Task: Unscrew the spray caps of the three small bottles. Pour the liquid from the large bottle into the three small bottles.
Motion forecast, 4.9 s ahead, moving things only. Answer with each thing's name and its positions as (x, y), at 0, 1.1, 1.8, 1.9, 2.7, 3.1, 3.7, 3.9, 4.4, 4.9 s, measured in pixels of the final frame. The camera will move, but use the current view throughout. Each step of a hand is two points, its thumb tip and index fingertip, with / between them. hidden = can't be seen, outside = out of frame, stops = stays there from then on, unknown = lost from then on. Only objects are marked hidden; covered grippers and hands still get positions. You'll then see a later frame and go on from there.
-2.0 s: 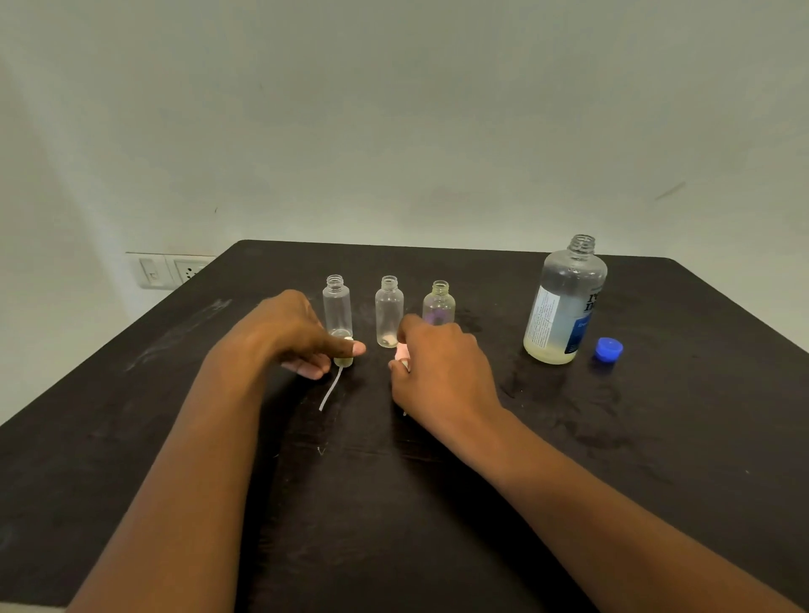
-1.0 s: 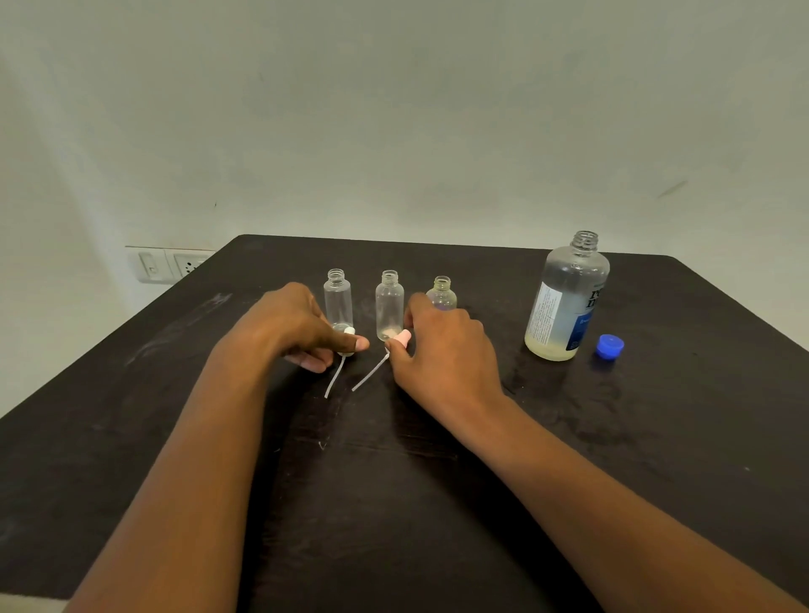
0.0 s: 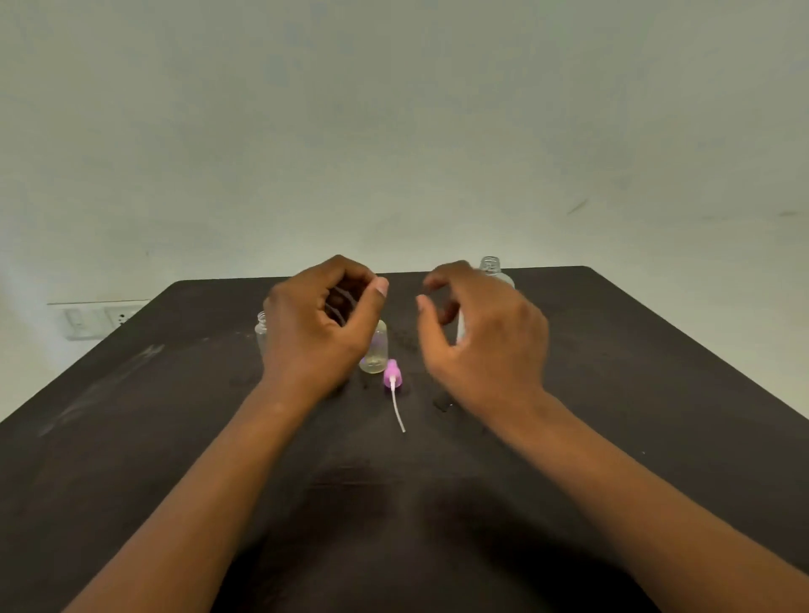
large clear bottle with blue and white label: (490, 281) (490, 281) (514, 324) (516, 320) (526, 308) (516, 319) stops
small clear bottle with purple mark: (375, 348) (375, 348) (379, 331) (381, 324) (440, 334) (441, 343) (443, 350) stops
left hand: (377, 276)/(375, 288) (390, 322)/(362, 315) (387, 319)/(369, 313) (389, 310)/(372, 303) (454, 325)/(423, 303) (460, 333)/(432, 310) (461, 339)/(435, 315) (462, 340)/(438, 318) (464, 342)/(439, 318) (461, 347)/(439, 322)
right hand: (426, 297)/(433, 286) (471, 314)/(496, 291) (466, 316)/(494, 295) (467, 312)/(498, 292) (456, 317)/(498, 266) (465, 325)/(497, 264) (479, 326)/(493, 266) (486, 326)/(493, 267) (497, 327)/(492, 268) (499, 326)/(492, 268)

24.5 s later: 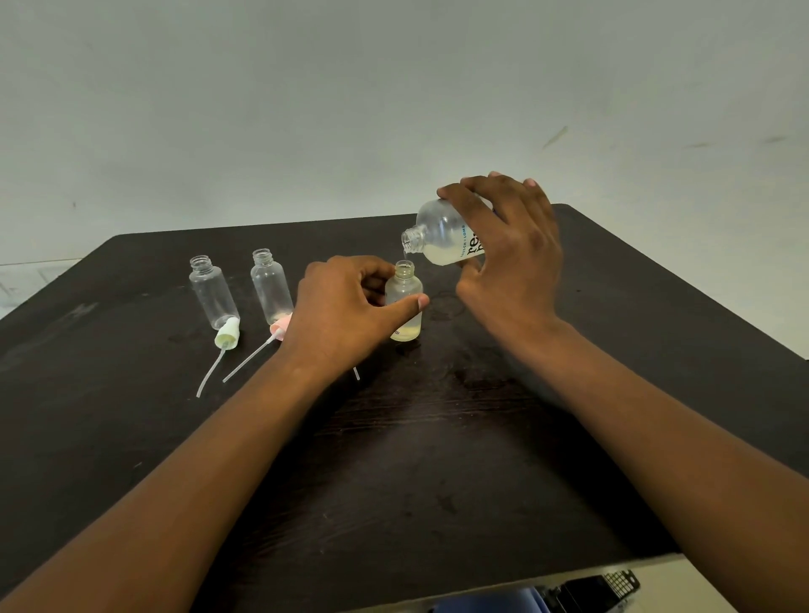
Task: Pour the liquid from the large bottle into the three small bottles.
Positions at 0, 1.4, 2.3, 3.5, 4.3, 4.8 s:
large clear bottle with blue and white label: (455, 230) (455, 231) (452, 235) (460, 235) (436, 247) (441, 247)
left hand: (424, 291)/(400, 266) (423, 286)/(399, 264) (424, 287)/(402, 267) (431, 288)/(393, 255) (287, 241)/(248, 235) (286, 255)/(264, 253)
right hand: (485, 256)/(455, 189) (484, 255)/(454, 191) (476, 260)/(451, 192) (424, 224)/(473, 190) (401, 238)/(445, 202) (405, 237)/(451, 203)

